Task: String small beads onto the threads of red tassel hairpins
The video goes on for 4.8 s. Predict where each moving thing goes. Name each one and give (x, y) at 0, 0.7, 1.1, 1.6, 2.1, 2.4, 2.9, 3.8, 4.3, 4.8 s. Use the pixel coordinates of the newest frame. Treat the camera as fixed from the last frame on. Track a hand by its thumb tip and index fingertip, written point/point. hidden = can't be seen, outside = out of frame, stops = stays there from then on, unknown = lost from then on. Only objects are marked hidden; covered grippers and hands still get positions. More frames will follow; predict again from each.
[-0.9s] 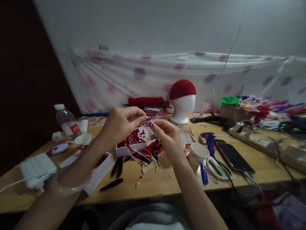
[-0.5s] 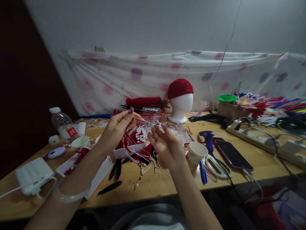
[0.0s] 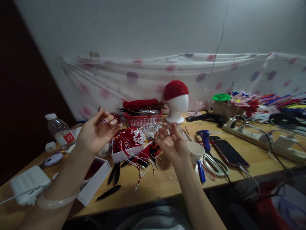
thin white thread: (146, 123) (168, 121) (169, 133) (167, 134) (168, 135) (168, 140) (163, 145) (158, 158) (154, 153) (159, 157)
left hand: (105, 110)/(106, 117) (115, 112)/(114, 112) (164, 132)/(167, 131) (157, 134)/(160, 131) (161, 139)/(164, 143) (167, 146)/(167, 147) (160, 149)/(163, 149) (153, 160)/(157, 164) (153, 160)/(155, 163) (155, 163)/(158, 167)
right hand: (172, 121)/(173, 125) (178, 118)/(180, 119) (176, 126)/(173, 127) (176, 127)/(175, 129) (173, 130)/(170, 133) (172, 131)/(169, 135) (167, 132)/(161, 143) (163, 159)/(157, 157) (174, 157)/(170, 153) (168, 163)/(163, 160)

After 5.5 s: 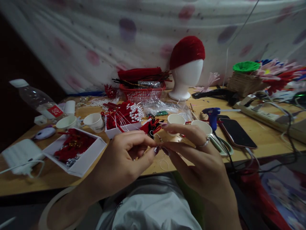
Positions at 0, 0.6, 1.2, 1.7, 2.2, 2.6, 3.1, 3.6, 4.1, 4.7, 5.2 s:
thin white thread: (159, 141) (159, 139) (162, 138) (167, 139) (167, 138) (165, 139) (169, 141) (167, 140) (163, 143) (165, 143) (160, 142)
left hand: (155, 148)/(158, 153) (155, 144)/(158, 149) (152, 137)/(152, 142) (163, 141)/(160, 145) (161, 142)/(161, 146) (156, 140)/(158, 142) (161, 145)/(163, 143) (158, 143)/(160, 142) (153, 136)/(154, 138) (159, 143)/(156, 147) (154, 138)/(152, 145)
right hand: (170, 149)/(161, 147) (172, 147)/(165, 144) (176, 140)/(171, 138) (173, 140)/(169, 141) (173, 141)/(171, 144) (173, 143)/(170, 147) (177, 142)/(174, 145) (178, 142)/(175, 146) (176, 143)/(172, 147) (176, 142)/(172, 146) (174, 143)/(169, 147)

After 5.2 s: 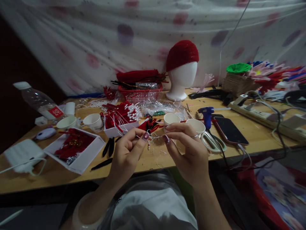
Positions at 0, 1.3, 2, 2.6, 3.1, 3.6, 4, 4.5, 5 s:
thin white thread: (154, 137) (153, 123) (165, 127) (168, 126) (168, 126) (164, 125) (171, 133) (155, 129) (150, 129)
left hand: (148, 134)/(148, 140) (99, 121)/(110, 121) unknown
right hand: (167, 138)/(162, 141) (178, 125)/(175, 124) (192, 118)/(190, 121) (179, 122)/(177, 128) (181, 124)/(177, 131) (178, 121)/(171, 124) (181, 134)/(177, 131) (169, 137)/(166, 140) (152, 135)/(150, 136)

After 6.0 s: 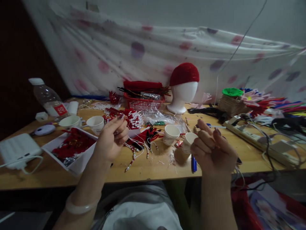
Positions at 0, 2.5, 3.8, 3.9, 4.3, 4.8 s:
thin white thread: (170, 125) (214, 36) hidden hidden (180, 9) (185, 26)
left hand: (125, 120)/(120, 123) (169, 85)/(170, 86) unknown
right hand: (213, 130)/(200, 122) outside unknown

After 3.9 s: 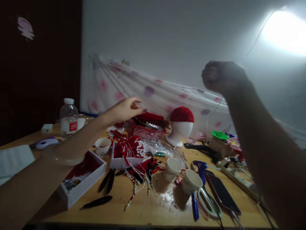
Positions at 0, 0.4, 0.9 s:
thin white thread: hidden (191, 92) (192, 98)
left hand: (145, 112)/(141, 104) (191, 109)/(188, 109) (171, 122)/(170, 122)

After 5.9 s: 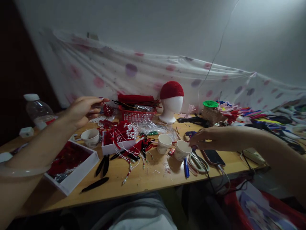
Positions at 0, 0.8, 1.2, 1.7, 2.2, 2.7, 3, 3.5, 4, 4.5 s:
thin white thread: (148, 121) (117, 145) (124, 141) (132, 149) (146, 153) (157, 154) (158, 156) (158, 153) (147, 152) (142, 150)
left hand: (102, 102)/(108, 102) (115, 130)/(118, 127) (121, 138)/(123, 136) (113, 144)/(117, 150) (126, 162)/(130, 160) (156, 167)/(156, 160) (151, 168)/(155, 167) (149, 176)/(151, 167) (143, 155)/(150, 152) (137, 157)/(142, 156)
right hand: (193, 143)/(195, 144) (126, 145)/(123, 137) (130, 143)/(126, 146) (148, 136)/(149, 140) (158, 133)/(159, 134) (168, 127)/(172, 130) (172, 127)/(172, 128) (171, 128)/(171, 129) (151, 137)/(149, 139) (147, 140)/(148, 142)

